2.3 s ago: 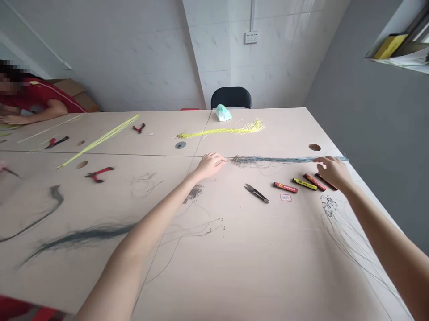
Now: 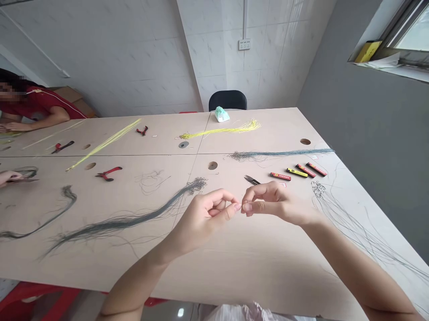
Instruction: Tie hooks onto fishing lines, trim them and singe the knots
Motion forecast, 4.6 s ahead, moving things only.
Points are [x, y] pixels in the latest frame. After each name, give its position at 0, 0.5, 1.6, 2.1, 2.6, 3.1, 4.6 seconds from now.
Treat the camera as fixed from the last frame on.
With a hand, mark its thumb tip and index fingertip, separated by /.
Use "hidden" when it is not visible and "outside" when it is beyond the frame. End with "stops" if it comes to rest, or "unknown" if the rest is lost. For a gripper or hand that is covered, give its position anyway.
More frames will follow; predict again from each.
black thread snips: [253, 180] [253, 180] [253, 180] [253, 180] [253, 180] [252, 178] [258, 148]
fishing hook with thin line: [241, 207] [245, 204] [250, 203] [251, 199] [256, 188] [242, 174] [248, 143]
left hand: [239, 205]/[236, 212] [242, 203]/[240, 211] [247, 202]/[244, 210] [248, 194]/[245, 205] [253, 185]/[249, 195] [240, 171]/[238, 180] [246, 141]/[245, 148]
right hand: [244, 209]/[245, 215] [255, 201]/[251, 206] [257, 202]/[258, 207] [256, 200]/[256, 201] [264, 184]/[265, 192] [254, 182]/[251, 182] [259, 150]/[251, 145]

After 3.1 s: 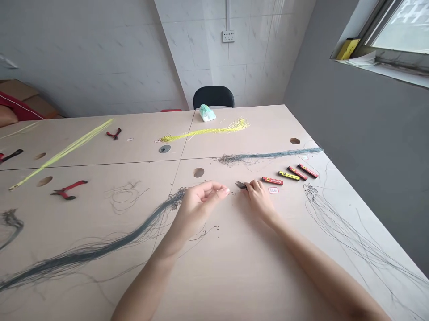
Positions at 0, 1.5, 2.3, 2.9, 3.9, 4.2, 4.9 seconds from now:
black thread snips: [243, 185] [247, 157] [248, 156] [249, 158] [247, 156] [249, 157] [260, 145]
fishing hook with thin line: [231, 192] [236, 153] [236, 153] [237, 154] [237, 152] [237, 153] [243, 158]
left hand: [229, 189]/[226, 198] [233, 151]/[233, 159] [233, 152]/[233, 159] [235, 153]/[236, 159] [234, 152]/[235, 158] [234, 152]/[235, 158] [238, 160]/[239, 162]
right hand: [245, 190]/[242, 190] [249, 162]/[240, 156] [250, 161]/[239, 155] [249, 161]/[240, 160] [250, 165]/[240, 153] [251, 163]/[241, 156] [248, 151]/[244, 151]

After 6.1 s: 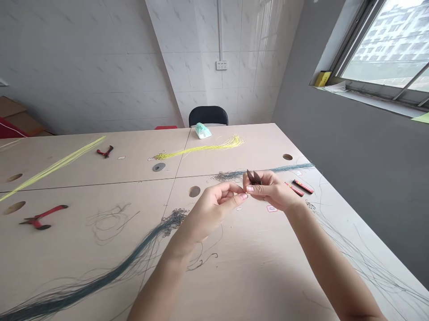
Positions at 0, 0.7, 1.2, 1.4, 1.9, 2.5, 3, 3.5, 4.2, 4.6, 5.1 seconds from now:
black thread snips: [254, 179] [243, 211] [253, 214] stops
fishing hook with thin line: [246, 193] [246, 184] [256, 194] [254, 194] [251, 198] [250, 199] [252, 193] [252, 197] [258, 200] [252, 198] [235, 201]
left hand: [249, 192]/[251, 196] [249, 182]/[245, 188] [260, 194]/[258, 201] [258, 194]/[256, 201] [249, 198]/[250, 207] [250, 200]/[245, 213] [249, 193]/[246, 208] [250, 198]/[246, 213] [253, 205]/[256, 205] [250, 197]/[248, 207] [234, 200]/[230, 208]
right hand: [244, 188]/[250, 192] [242, 215]/[239, 211] [260, 194]/[260, 199] [258, 194]/[256, 199] [254, 198]/[254, 207] [256, 197]/[254, 207] [252, 195]/[255, 200] [255, 196]/[261, 203] [259, 200]/[265, 206] [255, 200]/[259, 206] [276, 197]/[272, 196]

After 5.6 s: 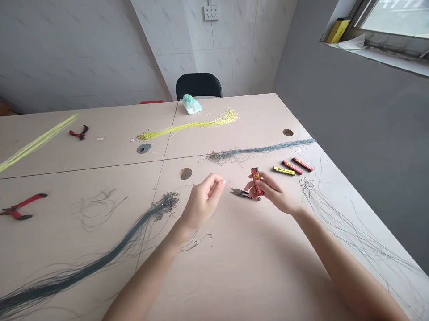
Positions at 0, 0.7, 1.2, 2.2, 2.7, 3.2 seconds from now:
red lighter with yellow emblem: [257, 182] [242, 195] [244, 197] [244, 195] [243, 196] [269, 192]
fishing hook with thin line: [226, 181] [233, 187] [235, 186] [235, 186] [235, 186] [227, 185]
left hand: [224, 182]/[222, 192] [228, 191]/[234, 193] [230, 192]/[236, 192] [230, 191]/[236, 190] [228, 192]/[238, 189] [224, 188]/[224, 198]
right hand: [256, 179]/[251, 182] [242, 182]/[248, 204] [243, 186]/[249, 205] [243, 184]/[249, 200] [242, 185]/[248, 201] [270, 194]/[268, 186]

